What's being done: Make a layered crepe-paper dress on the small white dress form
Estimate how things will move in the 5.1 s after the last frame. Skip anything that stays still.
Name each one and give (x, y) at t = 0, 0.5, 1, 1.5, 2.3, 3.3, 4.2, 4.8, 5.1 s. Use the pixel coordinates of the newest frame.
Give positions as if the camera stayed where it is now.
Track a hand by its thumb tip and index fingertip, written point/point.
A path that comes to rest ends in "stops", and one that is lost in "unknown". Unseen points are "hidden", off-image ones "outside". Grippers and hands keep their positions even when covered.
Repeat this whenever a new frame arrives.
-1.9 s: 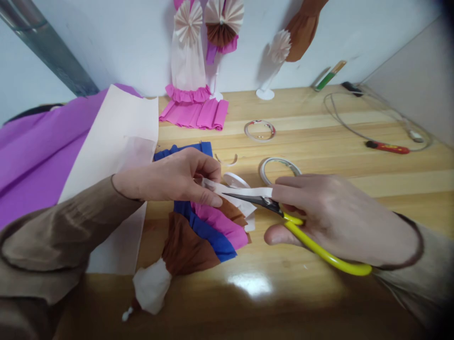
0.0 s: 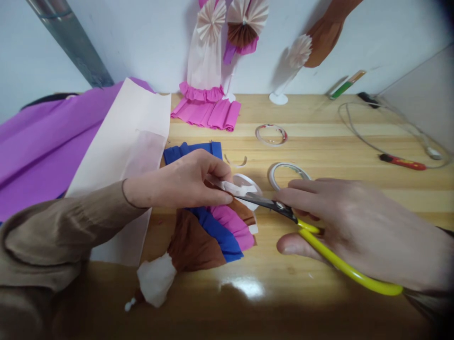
scissors with yellow and red handles: (297, 219) (295, 217) (295, 217) (295, 216) (292, 213) (314, 212) (290, 203) (294, 210) (289, 209)
left hand: (229, 200)/(224, 202) (228, 201)/(223, 204) (229, 200)/(221, 203) (231, 200)/(220, 196) (237, 204)/(220, 202) (223, 206)/(221, 193) (235, 198)/(247, 192) (235, 197)/(244, 184) (239, 200)/(254, 186)
right hand: (275, 241)/(282, 214) (273, 241)/(278, 212) (273, 242)/(279, 219) (272, 236)/(290, 224) (271, 237)/(281, 211) (287, 230)/(301, 220) (266, 227)/(270, 199) (274, 231)/(286, 211) (268, 232)/(268, 203)

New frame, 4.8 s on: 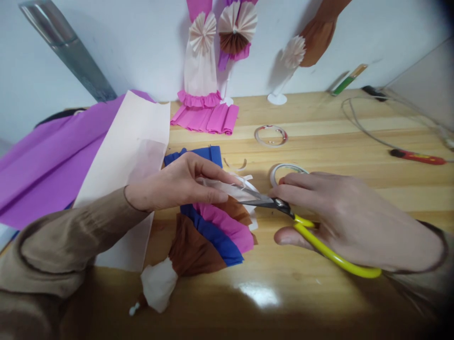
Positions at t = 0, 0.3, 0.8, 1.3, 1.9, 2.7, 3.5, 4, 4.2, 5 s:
white dress form with tiered crepe-paper skirt: (199, 243) (199, 244) (199, 243) (199, 242) (201, 241) (205, 243) (170, 210) (197, 135) (192, 138) (184, 147)
scissors with yellow and red handles: (291, 213) (285, 212) (279, 210) (277, 209) (312, 200) (300, 226) (284, 215) (288, 251) stops
left hand: (231, 202)/(240, 188) (235, 205)/(250, 190) (235, 206)/(250, 191) (235, 205)/(249, 192) (215, 188)/(217, 186) (191, 230)/(174, 226) (110, 209)/(144, 194) unknown
right hand: (272, 235)/(286, 214) (266, 237)/(267, 206) (260, 238)/(258, 203) (261, 234)/(272, 212) (284, 206)/(315, 212) (284, 231)/(284, 216) (281, 227)/(265, 195) (231, 195)/(222, 185) (237, 182)/(236, 182) (228, 165)/(224, 166)

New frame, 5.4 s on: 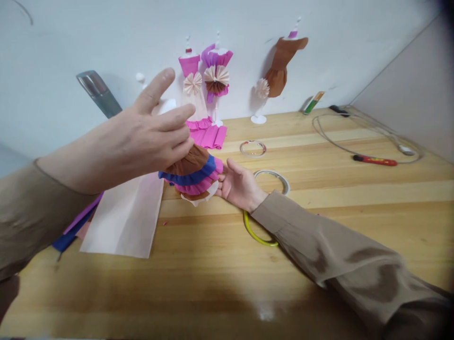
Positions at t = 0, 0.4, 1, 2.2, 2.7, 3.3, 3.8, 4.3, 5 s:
white dress form with tiered crepe-paper skirt: (188, 164) (196, 167) (195, 164) (201, 208) (205, 217) (203, 217) (203, 217) (206, 217) (207, 223)
large cream crepe-paper sheet: (128, 203) (128, 203) (128, 203) (128, 203) (128, 203) (143, 194) (121, 191) (119, 208) (119, 208)
thin cream crepe-paper scrap: hidden hidden hidden (254, 264) (245, 269) (230, 184) hidden hidden (252, 202)
left hand: (177, 134)/(188, 153) (187, 146)/(201, 154) (194, 146)/(175, 101) (193, 164)/(201, 167) (187, 179)/(191, 171) (138, 174)/(132, 167) (126, 170)/(121, 164) (195, 266)/(214, 224) (200, 213)/(205, 221)
right hand: (221, 163)/(214, 167) (223, 158)/(213, 164) (214, 175)/(213, 163) (229, 209)/(235, 208) (255, 241)/(266, 258) (238, 183)/(246, 187) (240, 235)/(221, 212) (214, 222)/(225, 226) (223, 236)/(210, 207)

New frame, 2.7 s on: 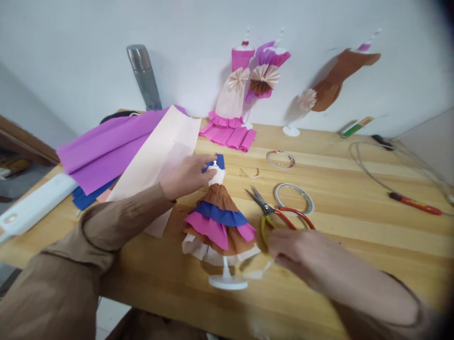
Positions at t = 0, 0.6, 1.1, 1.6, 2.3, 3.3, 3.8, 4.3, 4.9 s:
white dress form with tiered crepe-paper skirt: (220, 212) (218, 212) (218, 212) (220, 212) (219, 219) (220, 216) (217, 222) (218, 225) (218, 228)
large cream crepe-paper sheet: (160, 159) (161, 175) (144, 168) (146, 175) stops
thin cream crepe-paper scrap: (260, 272) (256, 186) hidden hidden (278, 207) stops
left hand: (215, 170)/(219, 163) (161, 155)/(156, 147) (154, 147)/(150, 141) (209, 256)/(241, 221) (223, 207)/(225, 215) (223, 199)/(229, 204) (223, 203)/(229, 210) (226, 209)/(229, 215) (224, 209)/(227, 217)
right hand: (272, 248)/(281, 267) (264, 188)/(269, 193) (255, 239)/(238, 212) (238, 219)/(246, 226) (240, 235)/(232, 203) (244, 235)/(238, 204) (246, 242)/(222, 229) (247, 243)/(221, 227) (250, 241)/(224, 233)

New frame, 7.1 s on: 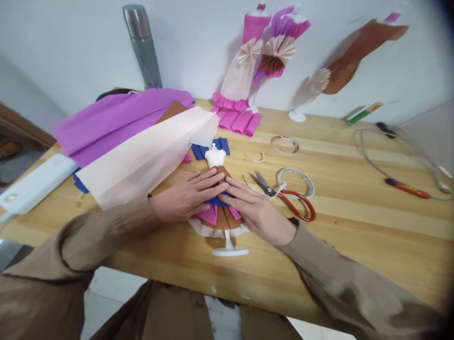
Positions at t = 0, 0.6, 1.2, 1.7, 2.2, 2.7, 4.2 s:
white dress form with tiered crepe-paper skirt: (220, 196) (218, 196) (218, 196) (229, 201) stops
large cream crepe-paper sheet: (148, 156) (148, 156) (148, 156) (148, 156) (144, 151) (162, 160) (189, 158)
left hand: (209, 205)/(229, 183) (205, 177)/(204, 184) (208, 177)/(201, 186) (220, 171)/(211, 181) (182, 148)/(178, 146) (180, 129)/(176, 123) (259, 210)/(255, 196)
right hand: (235, 206)/(215, 198) (237, 188)/(231, 188) (224, 171)/(225, 179) (220, 164)/(233, 173) (224, 171)/(233, 180) (251, 168)/(258, 176) (273, 166)/(268, 171)

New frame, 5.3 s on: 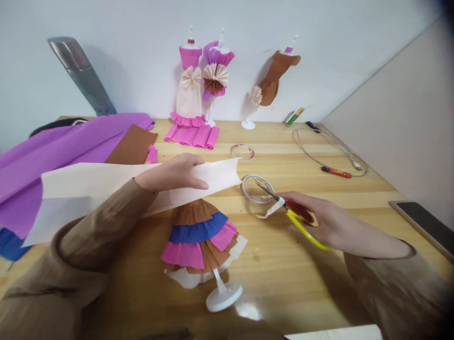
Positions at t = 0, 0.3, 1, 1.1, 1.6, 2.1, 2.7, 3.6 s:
scissors with yellow and red handles: (287, 208) (278, 202) (299, 198) (314, 194) (282, 183) (272, 190) (268, 192) (267, 191)
large cream crepe-paper sheet: (131, 184) (133, 185) (128, 194) (132, 194) (134, 199) (137, 200) stops
thin cream crepe-paper scrap: (275, 208) (267, 192) (247, 202) (251, 206) stops
left hand: (206, 183)/(197, 178) (203, 177)/(199, 178) (204, 173)/(187, 171) (206, 172)/(188, 170) (202, 169)/(185, 168) (206, 171)/(188, 173) (207, 169)/(197, 179) (206, 171)/(196, 180)
right hand: (284, 219)/(270, 202) (275, 213)/(261, 184) (298, 208)/(288, 195) (301, 207)/(286, 190) (275, 195)/(253, 171) (267, 201)/(248, 184) (265, 203)/(250, 187) (265, 194)/(254, 189)

